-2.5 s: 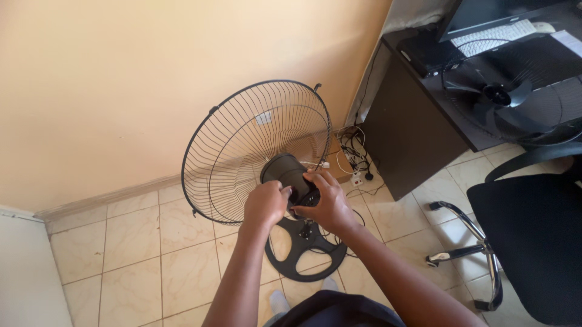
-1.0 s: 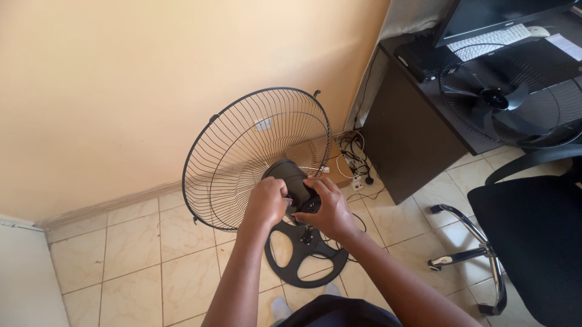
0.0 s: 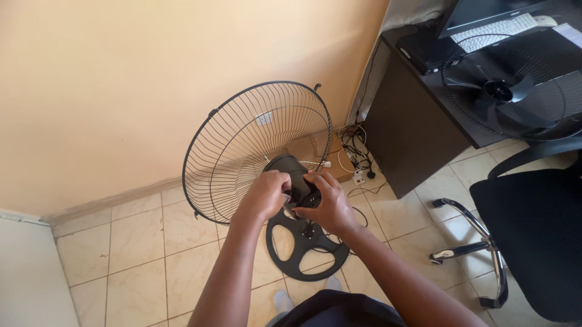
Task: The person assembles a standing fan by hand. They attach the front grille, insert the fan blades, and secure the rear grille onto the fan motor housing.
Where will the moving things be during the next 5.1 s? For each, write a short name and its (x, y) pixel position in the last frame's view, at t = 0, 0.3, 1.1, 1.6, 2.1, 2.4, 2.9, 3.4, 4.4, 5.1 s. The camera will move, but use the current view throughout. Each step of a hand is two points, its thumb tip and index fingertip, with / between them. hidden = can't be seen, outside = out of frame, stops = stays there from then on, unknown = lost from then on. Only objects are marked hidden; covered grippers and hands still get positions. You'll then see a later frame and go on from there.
left hand: (289, 199)/(284, 192) (290, 185)/(271, 195) (289, 186)/(297, 194) (291, 188)/(299, 190) (291, 187)/(299, 190) (291, 187)/(301, 190) (292, 186)/(300, 192) (292, 190)/(282, 199) (298, 190)/(292, 202) (308, 180)/(302, 193)
right hand: (296, 214)/(307, 175) (295, 213)/(307, 175) (296, 212)/(308, 175) (296, 213)/(308, 175) (297, 212)/(308, 175) (297, 211)/(308, 175) (297, 212)/(308, 175) (296, 212)/(308, 176) (295, 212)/(317, 167) (310, 201)/(325, 167)

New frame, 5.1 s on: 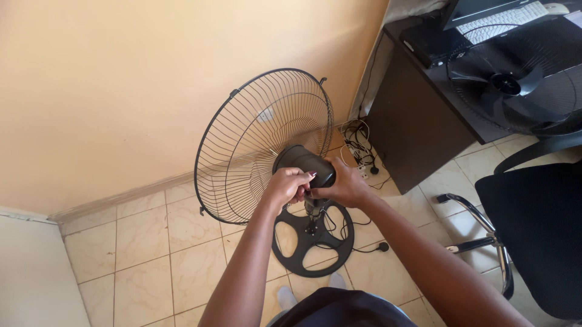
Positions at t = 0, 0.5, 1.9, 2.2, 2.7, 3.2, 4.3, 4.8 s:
black standing fan with rear grille: (292, 160) (297, 161) (301, 161) (299, 160) (306, 160) (301, 160) stops
left hand: (311, 174)/(305, 187) (324, 178)/(318, 193) (327, 191)/(325, 176) (328, 187)/(320, 181) (332, 190)/(333, 180) (333, 187)/(324, 182) (328, 195)/(320, 173) (324, 193)/(327, 180)
right hand: (313, 196)/(328, 161) (328, 198)/(333, 162) (327, 201)/(335, 165) (328, 202)/(334, 165) (332, 202)/(339, 164) (328, 204)/(334, 165) stops

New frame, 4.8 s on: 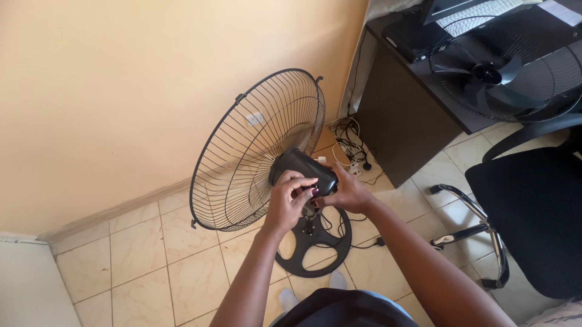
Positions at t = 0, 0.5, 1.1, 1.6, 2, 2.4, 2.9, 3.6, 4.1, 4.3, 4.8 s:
left hand: (314, 192)/(317, 180) (298, 184)/(288, 202) (313, 181)/(295, 188) (314, 180)/(290, 190) (301, 186)/(304, 180) (306, 183)/(311, 184) (306, 181)/(310, 185) (317, 184)/(312, 184) (316, 179)/(313, 185) (299, 174)/(305, 184) (311, 185)/(311, 185)

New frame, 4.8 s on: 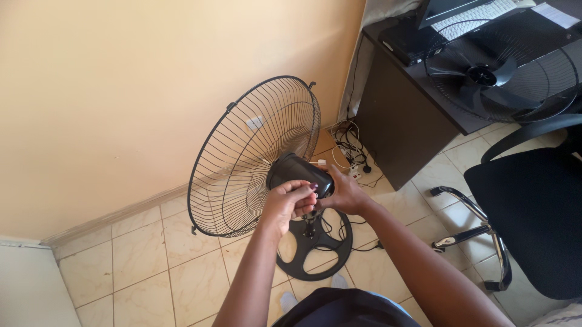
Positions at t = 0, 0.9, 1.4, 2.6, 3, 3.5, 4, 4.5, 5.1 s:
left hand: (310, 185)/(310, 186) (311, 193)/(301, 184) (274, 173)/(282, 185) (309, 189)/(302, 197) (315, 190)/(290, 191) (316, 193)/(286, 189) (318, 194)/(284, 189) (311, 185)/(293, 211) (314, 191)/(304, 190)
right hand: (316, 208)/(321, 167) (310, 208)/(317, 165) (298, 206)/(312, 166) (314, 210)/(323, 167) stops

